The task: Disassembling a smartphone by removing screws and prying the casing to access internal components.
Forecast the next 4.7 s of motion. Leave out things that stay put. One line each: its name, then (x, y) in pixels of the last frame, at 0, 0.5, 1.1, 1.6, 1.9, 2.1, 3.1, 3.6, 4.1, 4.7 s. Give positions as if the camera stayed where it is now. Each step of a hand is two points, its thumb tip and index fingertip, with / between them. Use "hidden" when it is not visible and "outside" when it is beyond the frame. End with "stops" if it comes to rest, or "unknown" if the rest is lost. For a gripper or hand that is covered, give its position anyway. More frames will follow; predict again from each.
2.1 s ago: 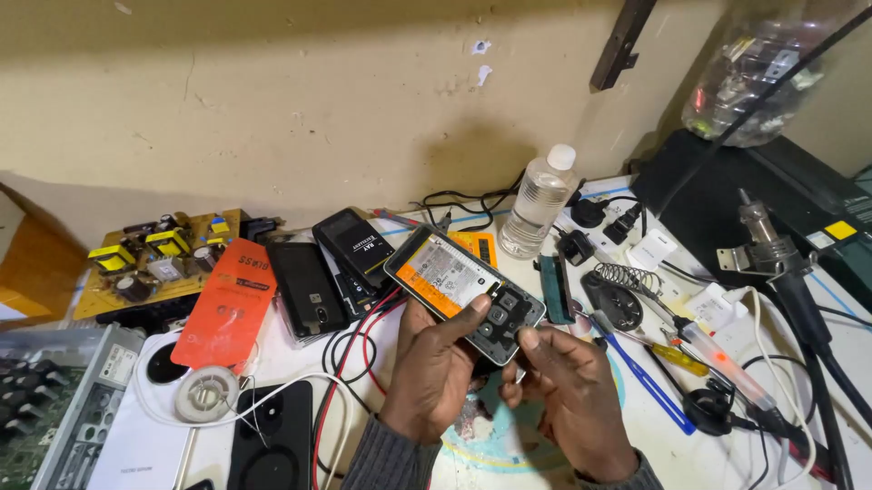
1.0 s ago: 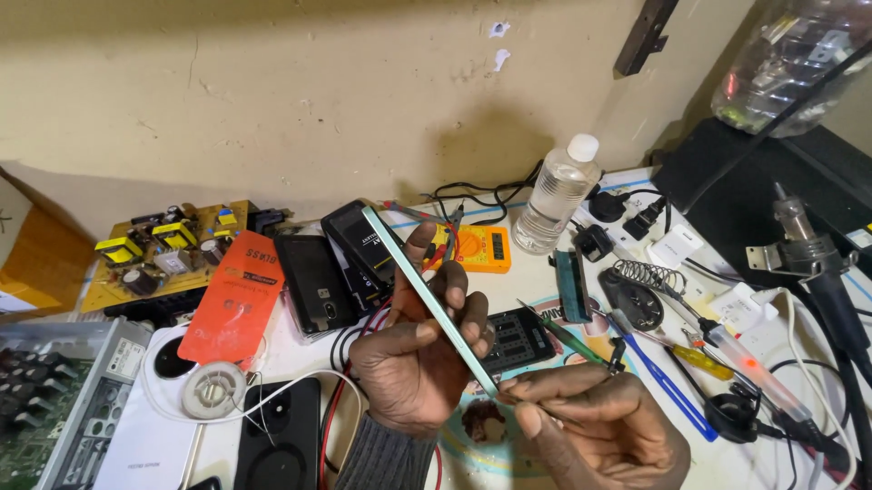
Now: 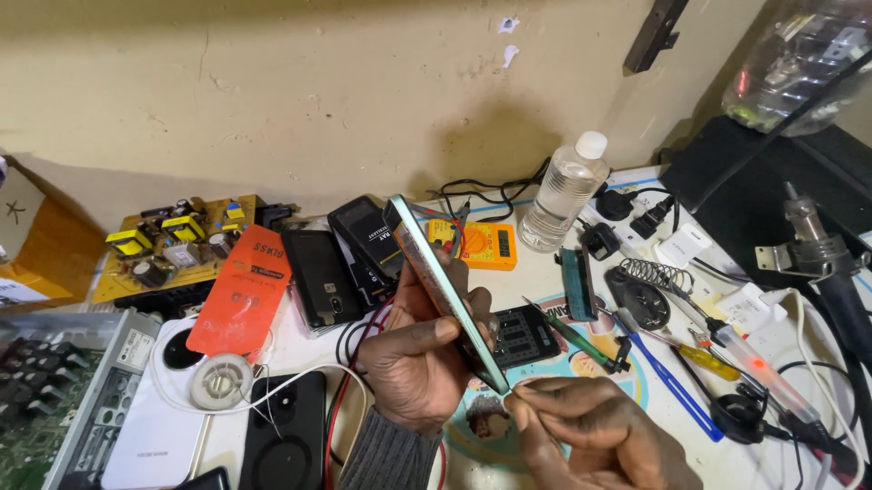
mint green smartphone with exposed battery: (447, 295) (457, 300) (447, 299) (449, 307) (449, 306) (444, 309) (452, 301) (454, 309) (456, 313) (464, 314)
thin metal pry blade: (525, 392) (557, 393) (560, 390) (545, 409) (541, 407) (534, 397) (538, 395) (539, 394) (538, 403) (539, 402)
left hand: (446, 330)/(438, 255) (456, 335)/(444, 259) (450, 330)/(451, 253) (446, 326)/(456, 227) (446, 327)/(450, 229) (442, 335)/(451, 258) (452, 324)/(452, 250) (451, 326)/(460, 234) (453, 335)/(464, 245) (463, 335)/(461, 266)
right hand: (515, 411)/(546, 432) (537, 401)/(588, 404) (540, 394)/(585, 407) (520, 405)/(546, 417) (521, 406)/(548, 418) (513, 406)/(556, 423) (515, 393)/(535, 404) (519, 396)/(547, 412) (513, 399)/(544, 426) (510, 398)/(544, 426)

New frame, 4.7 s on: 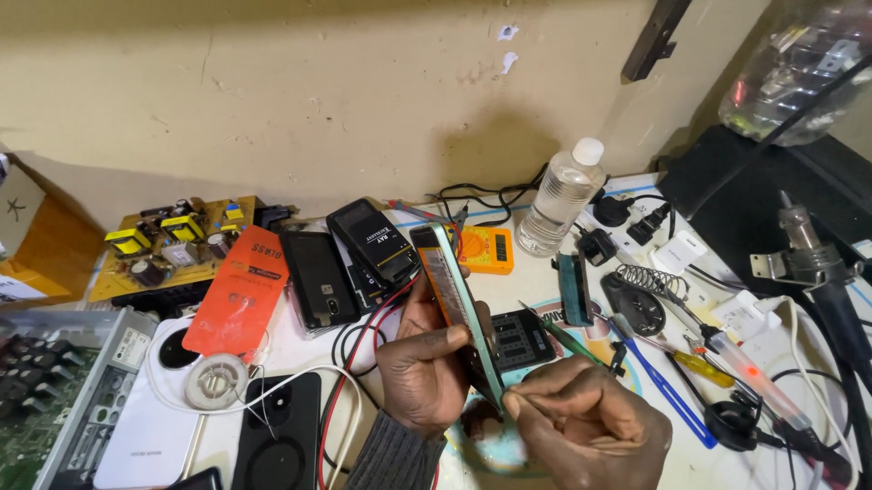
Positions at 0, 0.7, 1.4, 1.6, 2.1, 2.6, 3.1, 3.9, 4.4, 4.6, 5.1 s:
mint green smartphone with exposed battery: (461, 316) (491, 332) (484, 330) (485, 330) (480, 328) (486, 330) (504, 340) (514, 347) (518, 353) (520, 354) (509, 354)
thin metal pry blade: (534, 404) (556, 380) (535, 349) (537, 349) (541, 348) (548, 345) (560, 341) (565, 329) (566, 329) (575, 330) (594, 327)
left hand: (459, 337)/(459, 268) (478, 296)/(501, 258) (477, 291)/(485, 240) (479, 293)/(483, 246) (479, 299)/(478, 252) (490, 300)/(484, 250) (501, 297)/(512, 282) (511, 303)/(521, 279) (523, 314)/(536, 289) (527, 313)/(539, 286) (514, 298)/(531, 285)
right hand: (505, 400)/(539, 428) (540, 379)/(574, 397) (518, 350)/(549, 365) (521, 349)/(548, 367) (521, 352)/(555, 371) (527, 352)/(564, 364) (542, 343)/(574, 356) (547, 329)/(574, 352) (560, 337)/(589, 346) (559, 340)/(594, 356) (582, 330)/(605, 340)

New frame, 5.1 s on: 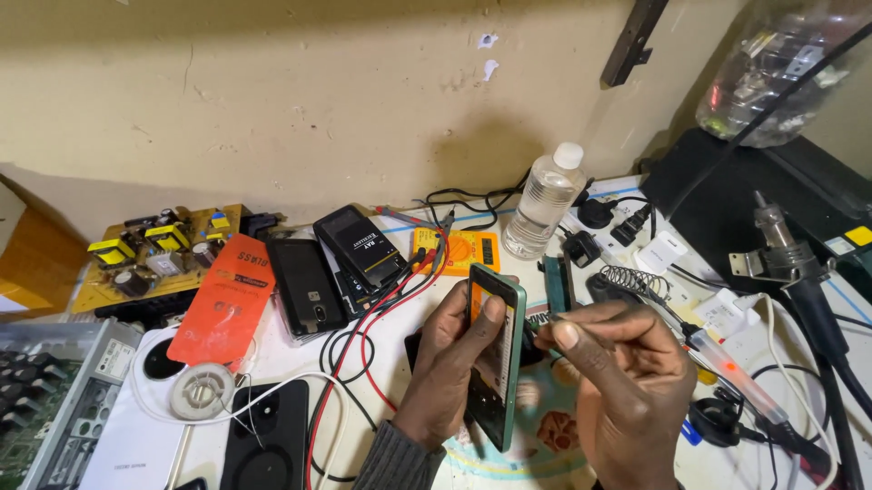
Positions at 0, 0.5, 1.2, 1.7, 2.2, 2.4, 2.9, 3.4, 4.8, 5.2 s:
mint green smartphone with exposed battery: (495, 355) (509, 363) (509, 363) (516, 365) (514, 364) (514, 359) (517, 356) (525, 314) (451, 281) (481, 286)
thin metal pry blade: (576, 327) (579, 350) (578, 353) (593, 359) (596, 335) (620, 326) hidden hidden (536, 374) (558, 370)
left hand: (498, 300)/(516, 287) (511, 321)/(528, 265) (510, 331)/(524, 267) (521, 337)/(533, 282) (529, 321)/(537, 282) (532, 312)/(532, 284) (532, 355)/(539, 275) (465, 307)/(450, 246) (444, 281)/(441, 255) (470, 282)/(489, 260)
right hand: (565, 330)/(587, 339) (560, 351)/(590, 358) (567, 365)/(603, 387) (569, 371)/(606, 379) (586, 339)/(604, 345) (622, 333)/(638, 339) (599, 308)/(572, 342) (617, 304)/(608, 308) (517, 371)/(541, 386) (535, 356)/(556, 378)

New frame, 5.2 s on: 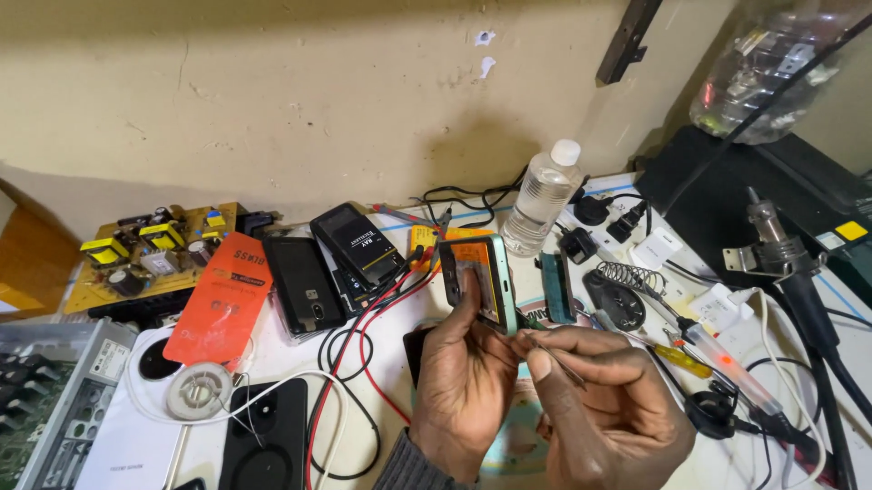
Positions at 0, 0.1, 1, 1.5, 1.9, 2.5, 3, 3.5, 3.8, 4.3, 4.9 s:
mint green smartphone with exposed battery: (478, 282) (482, 282) (470, 283) (470, 284) (478, 290) (494, 295) (493, 299) (518, 308) (507, 307) stops
thin metal pry blade: (557, 363) (557, 362) (549, 359) (556, 337) (574, 355) (572, 333) (566, 342) (647, 344) (598, 330) stops
left hand: (468, 278)/(486, 257) (474, 278)/(491, 260) (466, 283)/(491, 268) (469, 282)/(501, 293) (477, 285)/(496, 270) (495, 290)/(511, 291) (493, 296)/(497, 273) (520, 304)/(523, 278) (508, 309)/(511, 285) stops
right hand: (534, 351)/(555, 372) (536, 350)/(564, 381) (542, 336)/(544, 364) (542, 347)/(577, 356) (556, 347)/(583, 369) (559, 344)/(580, 363) (551, 345)/(577, 360) (632, 344)/(661, 375) (587, 331)/(620, 354) (580, 330)/(616, 355) (584, 328)/(611, 356)

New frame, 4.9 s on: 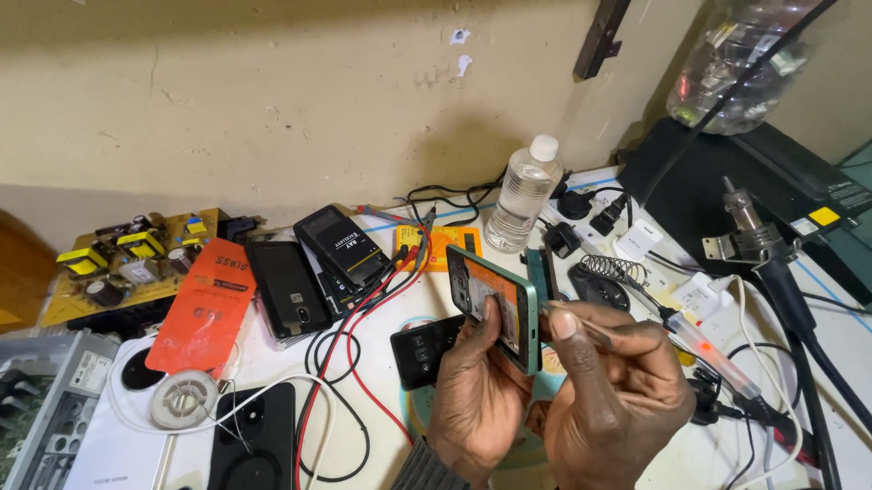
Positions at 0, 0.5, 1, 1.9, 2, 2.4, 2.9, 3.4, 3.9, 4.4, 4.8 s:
mint green smartphone with exposed battery: (493, 306) (495, 307) (489, 304) (474, 299) (465, 293) (437, 287) (435, 291) (438, 304) (455, 311) (457, 314) (458, 325)
thin metal pry blade: (580, 323) (578, 325) (585, 315) (574, 323) (581, 322) (540, 347) (530, 352) (530, 349) (520, 348) (521, 351) (535, 346)
left hand: (490, 306)/(497, 283) (494, 309)/(502, 279) (491, 309)/(495, 281) (481, 301)/(474, 262) (472, 299)/(463, 259) (435, 309)/(418, 250) (448, 302)/(428, 240) (433, 289)/(426, 247) (446, 286)/(443, 243) (464, 293)/(441, 250) (453, 284)/(454, 262)
right hand: (564, 322)/(592, 349) (562, 320)/(594, 352) (572, 320)/(602, 345) (566, 325)/(595, 347) (572, 322)/(597, 340) (521, 350)/(535, 356) (514, 353)/(539, 371) (511, 351)/(534, 368) (501, 352)/(526, 362) (501, 356)/(526, 373) (526, 350)/(546, 367)

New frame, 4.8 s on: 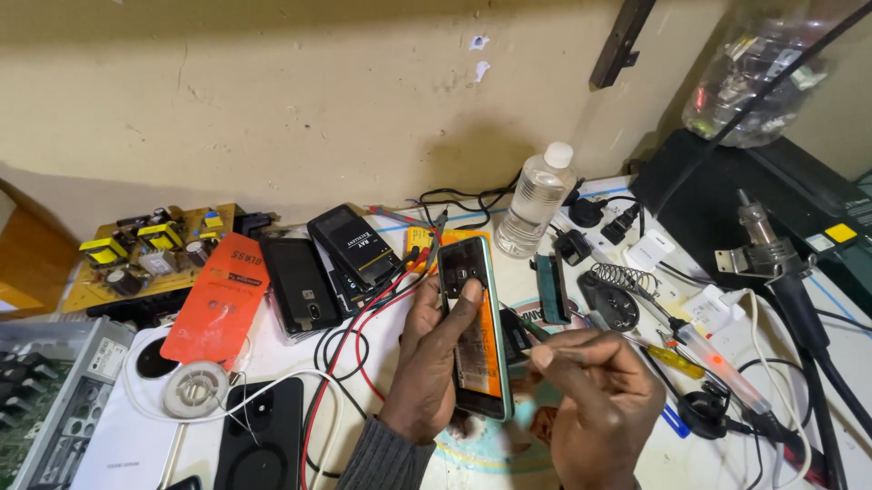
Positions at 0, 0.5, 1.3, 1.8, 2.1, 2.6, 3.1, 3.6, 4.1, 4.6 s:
mint green smartphone with exposed battery: (476, 327) (499, 349) (497, 346) (477, 328) (460, 323) (470, 301) (468, 306) (474, 300) (482, 302) (484, 310)
thin metal pry blade: (552, 351) (564, 342) (567, 335) (606, 328) hidden hidden hidden (524, 258) (538, 278) (527, 287)
left hand: (473, 286)/(473, 264) (502, 299)/(514, 275) (511, 318)/(494, 287) (449, 281)/(516, 276) (420, 276)/(477, 270) (494, 324)/(423, 241) (484, 321)/(435, 231) (492, 346)/(446, 223) (502, 339)/(462, 235) (531, 321)/(455, 249)
right hand: (543, 354)/(562, 373) (547, 337)/(565, 354) (550, 332)/(562, 339) (571, 322)/(603, 290) (488, 360)/(490, 341) (508, 344)/(498, 338) (516, 342)/(508, 347) (532, 263)/(552, 258) (537, 276)/(564, 287) (530, 283)/(537, 310)

